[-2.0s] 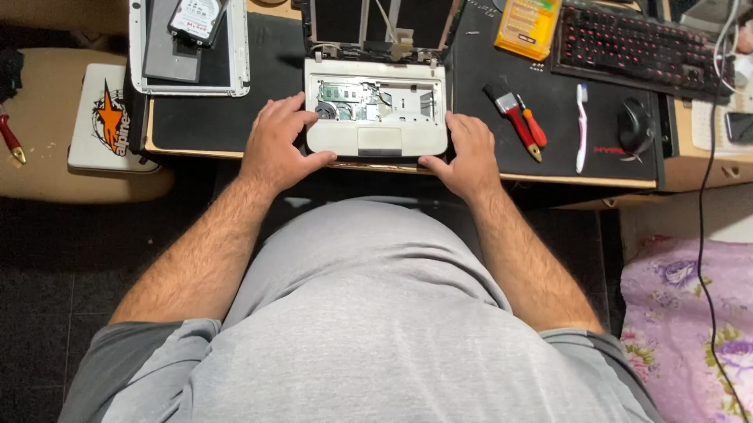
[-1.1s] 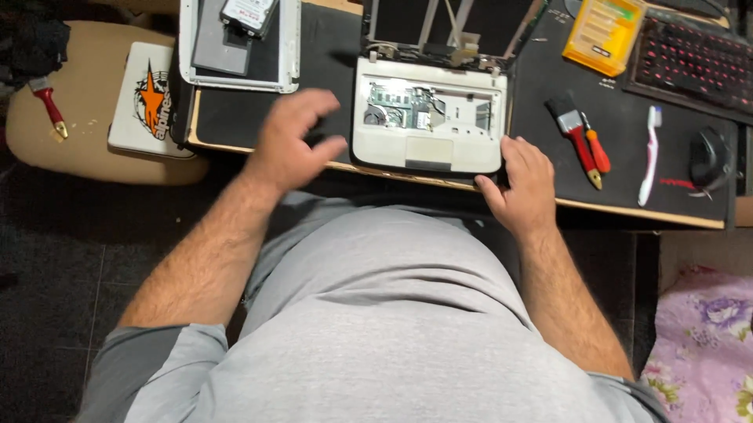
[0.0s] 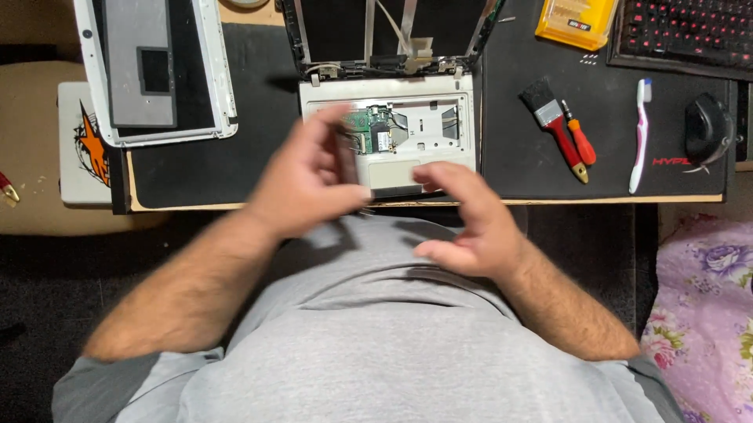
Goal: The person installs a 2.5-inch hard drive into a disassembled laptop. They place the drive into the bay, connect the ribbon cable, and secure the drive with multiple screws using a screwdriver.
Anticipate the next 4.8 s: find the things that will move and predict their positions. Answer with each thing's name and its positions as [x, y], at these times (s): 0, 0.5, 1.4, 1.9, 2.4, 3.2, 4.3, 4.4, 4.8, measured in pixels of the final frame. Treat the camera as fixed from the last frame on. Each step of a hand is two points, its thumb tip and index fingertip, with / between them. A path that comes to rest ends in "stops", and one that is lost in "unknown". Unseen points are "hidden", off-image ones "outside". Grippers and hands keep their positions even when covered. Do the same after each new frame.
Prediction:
2.5-inch hard drive with white label: [348, 159] [443, 189] [471, 132] [469, 132] [462, 142] [412, 124] [415, 127] stops
left hand: [365, 197]/[352, 109] [411, 191]/[409, 187] [388, 102]/[374, 108] [381, 114]/[379, 116] [378, 120]/[375, 114] [374, 123]/[360, 118] [379, 121]/[364, 115] [378, 120]/[363, 113] [373, 127]/[368, 118]
right hand: [417, 251]/[428, 171] [431, 215]/[448, 158] [460, 152]/[482, 104] [445, 147]/[477, 102] [441, 158]/[467, 114] [405, 151]/[401, 120] [398, 151]/[392, 127] [399, 151]/[391, 125] [459, 123]/[462, 118]

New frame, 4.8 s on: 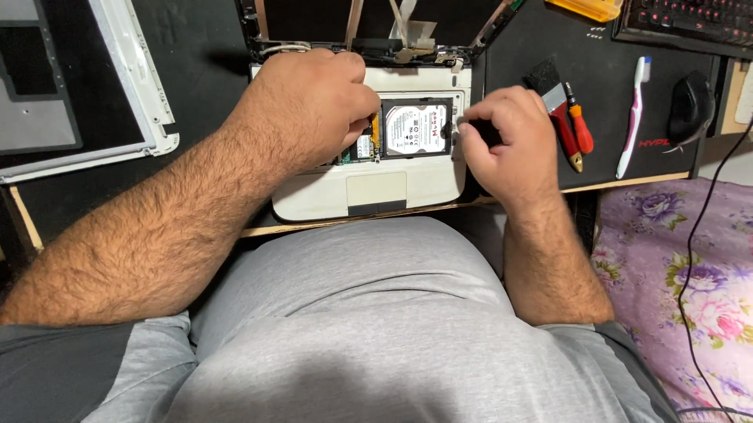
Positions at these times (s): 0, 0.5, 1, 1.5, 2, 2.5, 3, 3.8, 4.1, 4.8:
red and orange screwdriver: [579, 125] [579, 125] [579, 125] [579, 125] [579, 125] [579, 125] [575, 114] [479, 107] [427, 115] [412, 122]
left hand: [357, 128]/[352, 118] [370, 120]/[354, 114] [371, 149]/[356, 107] [356, 122]/[341, 111] [357, 117]/[347, 113] [353, 120]/[344, 118] [346, 120]/[339, 121] [344, 131]/[335, 125] [343, 141]/[338, 124] [340, 144]/[337, 125]
right hand: [464, 125]/[468, 118] [451, 131]/[460, 139] [449, 129]/[455, 136] [415, 134]/[416, 111] [374, 113]/[373, 106] [377, 120]/[379, 112] [578, 129]/[587, 104] [477, 111]/[482, 98] [416, 115]/[423, 104] [399, 119]/[408, 110]

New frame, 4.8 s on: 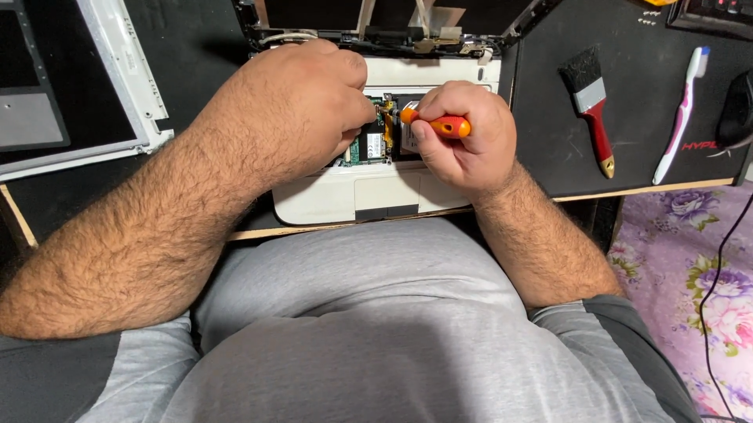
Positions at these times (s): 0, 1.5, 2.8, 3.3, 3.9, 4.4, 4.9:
red and orange screwdriver: [431, 122] [438, 121] [657, 163] [717, 90] [706, 93] [697, 107] [678, 100]
left hand: [351, 143]/[348, 123] [361, 121]/[356, 123] [369, 124]/[355, 125] [441, 126]/[438, 136] [294, 276]/[259, 300] [273, 248]/[249, 269] [281, 244]/[269, 231]
right hand: [416, 123]/[428, 114] [420, 123]/[430, 112] [631, 156]/[659, 149] [719, 79]/[727, 82] [734, 75]/[722, 79] [735, 68]/[712, 76] [712, 62]/[696, 73]

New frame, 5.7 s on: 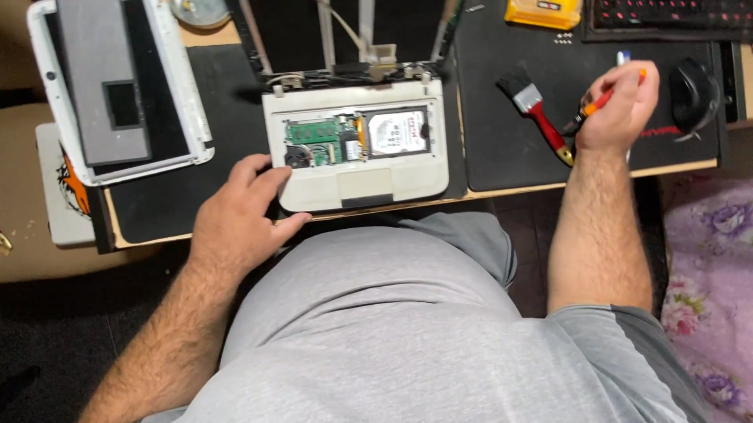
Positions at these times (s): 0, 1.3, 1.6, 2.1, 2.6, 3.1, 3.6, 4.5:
red and orange screwdriver: [605, 99] hidden outside outside [548, 21] [456, 63] [445, 71] [444, 69]
left hand: [305, 223]/[285, 170] [307, 194]/[286, 182] [307, 191]/[287, 179] [307, 192]/[286, 181] [376, 130]/[380, 105] [396, 96]/[397, 66] [387, 77]/[392, 74] [387, 78]/[388, 75]

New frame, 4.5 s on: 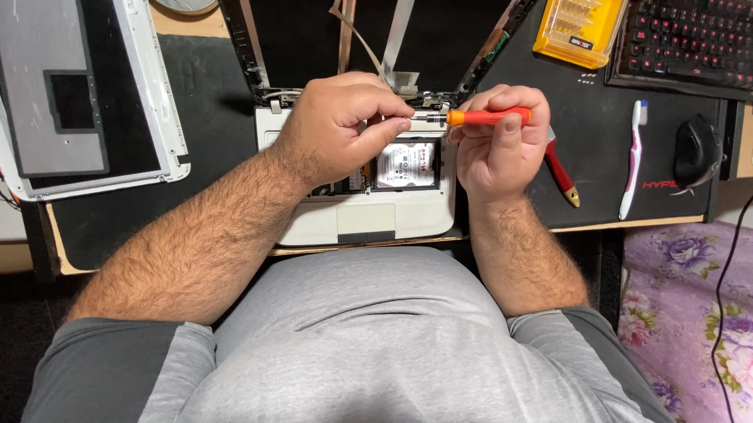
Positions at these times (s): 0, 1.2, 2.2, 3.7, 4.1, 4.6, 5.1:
red and orange screwdriver: [475, 118] [470, 135] [471, 141] [472, 145] [471, 146] [472, 147] [479, 143]
left hand: [410, 119]/[411, 117] [409, 131]/[405, 133] [411, 148]/[408, 141] [405, 188]/[398, 171] stops
right hand: [511, 117]/[495, 104] [492, 136]/[482, 125] [475, 154]/[528, 106] [463, 153]/[477, 124] [459, 154]/[472, 133] [469, 151]/[482, 145] [477, 151]/[491, 142]

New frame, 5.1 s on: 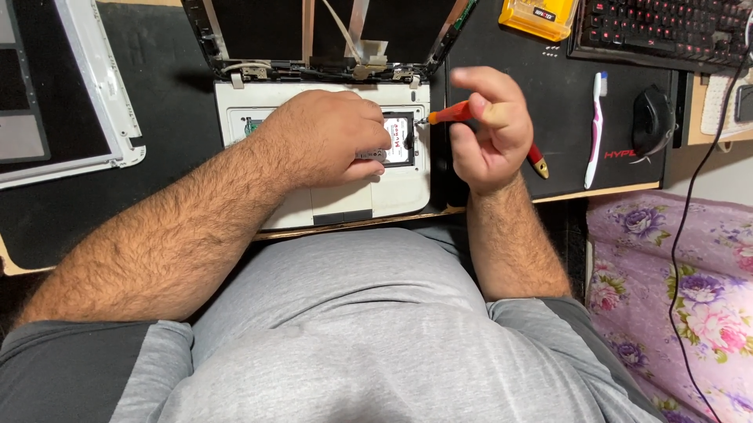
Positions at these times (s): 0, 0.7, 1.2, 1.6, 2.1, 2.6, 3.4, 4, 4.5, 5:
red and orange screwdriver: [453, 113] [455, 114] [451, 114] [454, 110] [447, 112] [451, 114] outside outside [573, 22] [469, 103]
left hand: [379, 171]/[374, 152] [381, 170]/[375, 148] [380, 169]/[377, 147] [380, 168]/[376, 146] [380, 168]/[376, 145] [379, 169]/[375, 146] [375, 174]/[363, 156] [376, 173]/[367, 154] [386, 164]/[390, 140] [396, 124]/[405, 104]
right hand: [451, 122]/[466, 111] [451, 119]/[470, 111] [437, 117]/[459, 111] [445, 110]/[466, 104] [428, 118]/[446, 106] [430, 112]/[459, 106] outside outside [593, 11]/[610, 4] [495, 102]/[514, 87]

